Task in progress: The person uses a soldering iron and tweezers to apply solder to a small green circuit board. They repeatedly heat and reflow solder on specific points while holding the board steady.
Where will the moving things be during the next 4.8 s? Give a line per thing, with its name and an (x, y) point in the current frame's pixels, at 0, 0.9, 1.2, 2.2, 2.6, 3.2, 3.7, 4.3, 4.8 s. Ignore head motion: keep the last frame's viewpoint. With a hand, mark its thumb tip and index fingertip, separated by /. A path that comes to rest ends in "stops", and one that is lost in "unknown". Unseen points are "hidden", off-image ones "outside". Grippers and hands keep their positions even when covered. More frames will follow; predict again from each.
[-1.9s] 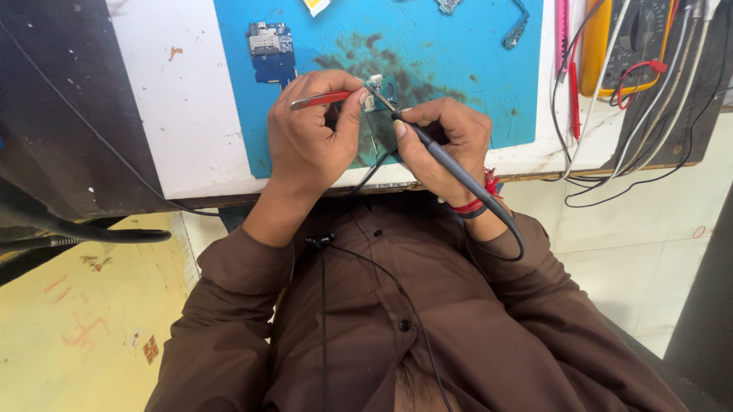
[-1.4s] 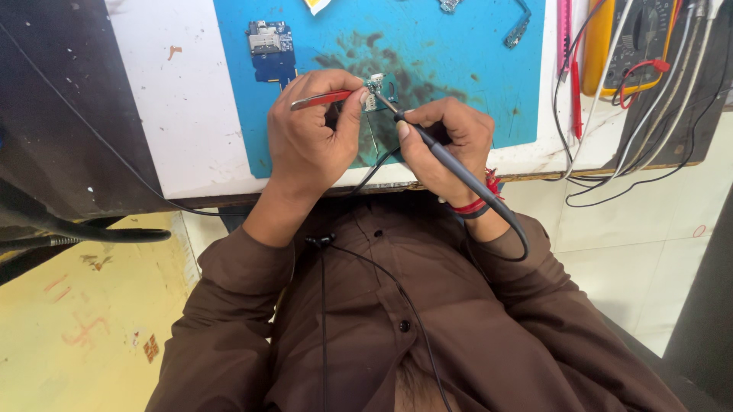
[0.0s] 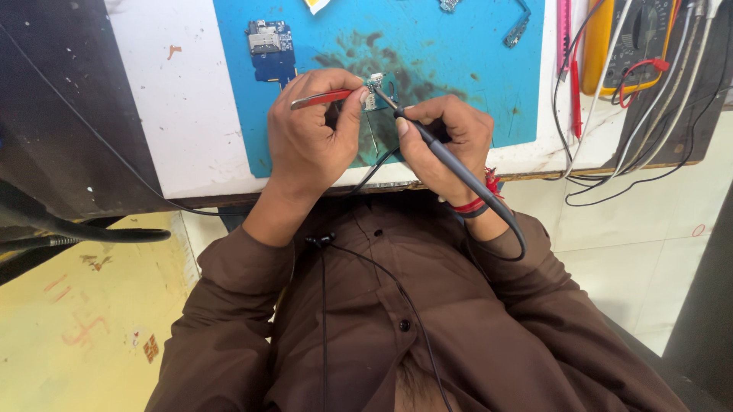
grey soldering iron: (442, 152) (439, 151) (439, 151) (442, 153) (441, 153) (432, 119) (429, 129) (443, 134) (396, 114)
red tweezers: (328, 96) (327, 96) (326, 97) (326, 96) (326, 95) (320, 70) (320, 76) (307, 96) (288, 100)
small green circuit board: (376, 93) (376, 92) (375, 93) (375, 93) (375, 92) (363, 78) (366, 80) (363, 85) (355, 82)
left hand: (363, 90)/(353, 88) (363, 90)/(354, 87) (364, 90)/(353, 89) (362, 90)/(352, 88) (364, 88)/(354, 87) (350, 65)/(343, 64) (355, 71)/(345, 67) (351, 85)/(340, 81) (333, 81)/(321, 76)
right hand: (400, 115)/(409, 109) (401, 118)/(408, 110) (400, 116)/(407, 108) (400, 116)/(408, 111) (401, 118)/(409, 114) (393, 84)/(402, 77) (393, 97)/(400, 85) (404, 98)/(410, 76) (368, 101)/(371, 59)

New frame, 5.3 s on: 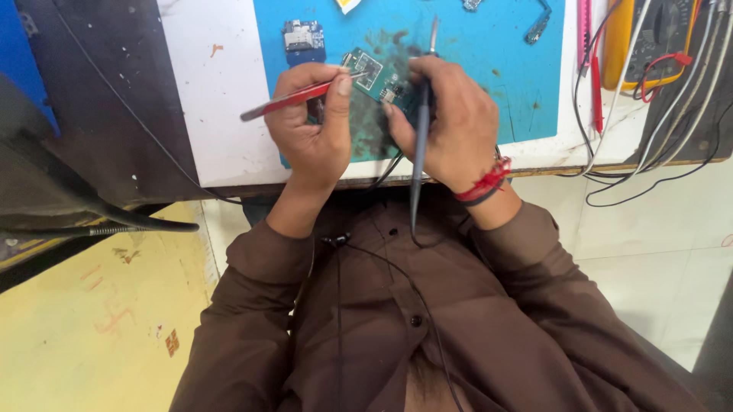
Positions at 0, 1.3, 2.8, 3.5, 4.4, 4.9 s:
grey soldering iron: (423, 118) (448, 164) stops
red tweezers: (299, 97) (364, 100) (345, 96) stops
left hand: (345, 78)/(336, 75) (393, 97)/(385, 88) (380, 89)/(373, 89) stops
right hand: (392, 106)/(414, 66) (416, 133)/(429, 125) (408, 137)/(420, 127) stops

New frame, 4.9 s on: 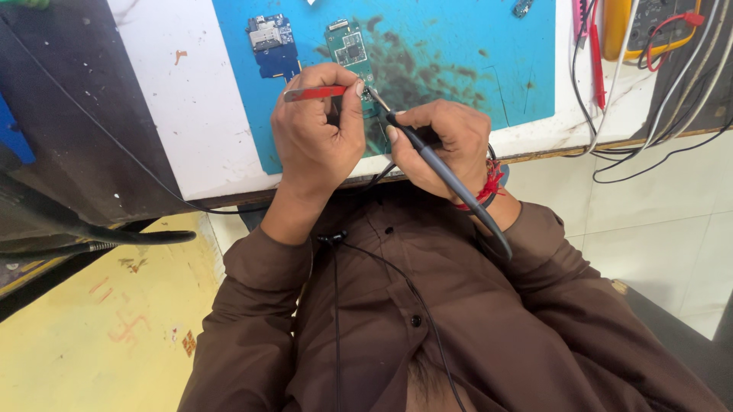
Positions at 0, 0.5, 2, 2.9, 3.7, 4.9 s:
red tweezers: (321, 92) (322, 91) (321, 91) (336, 96) (323, 94) (324, 93)

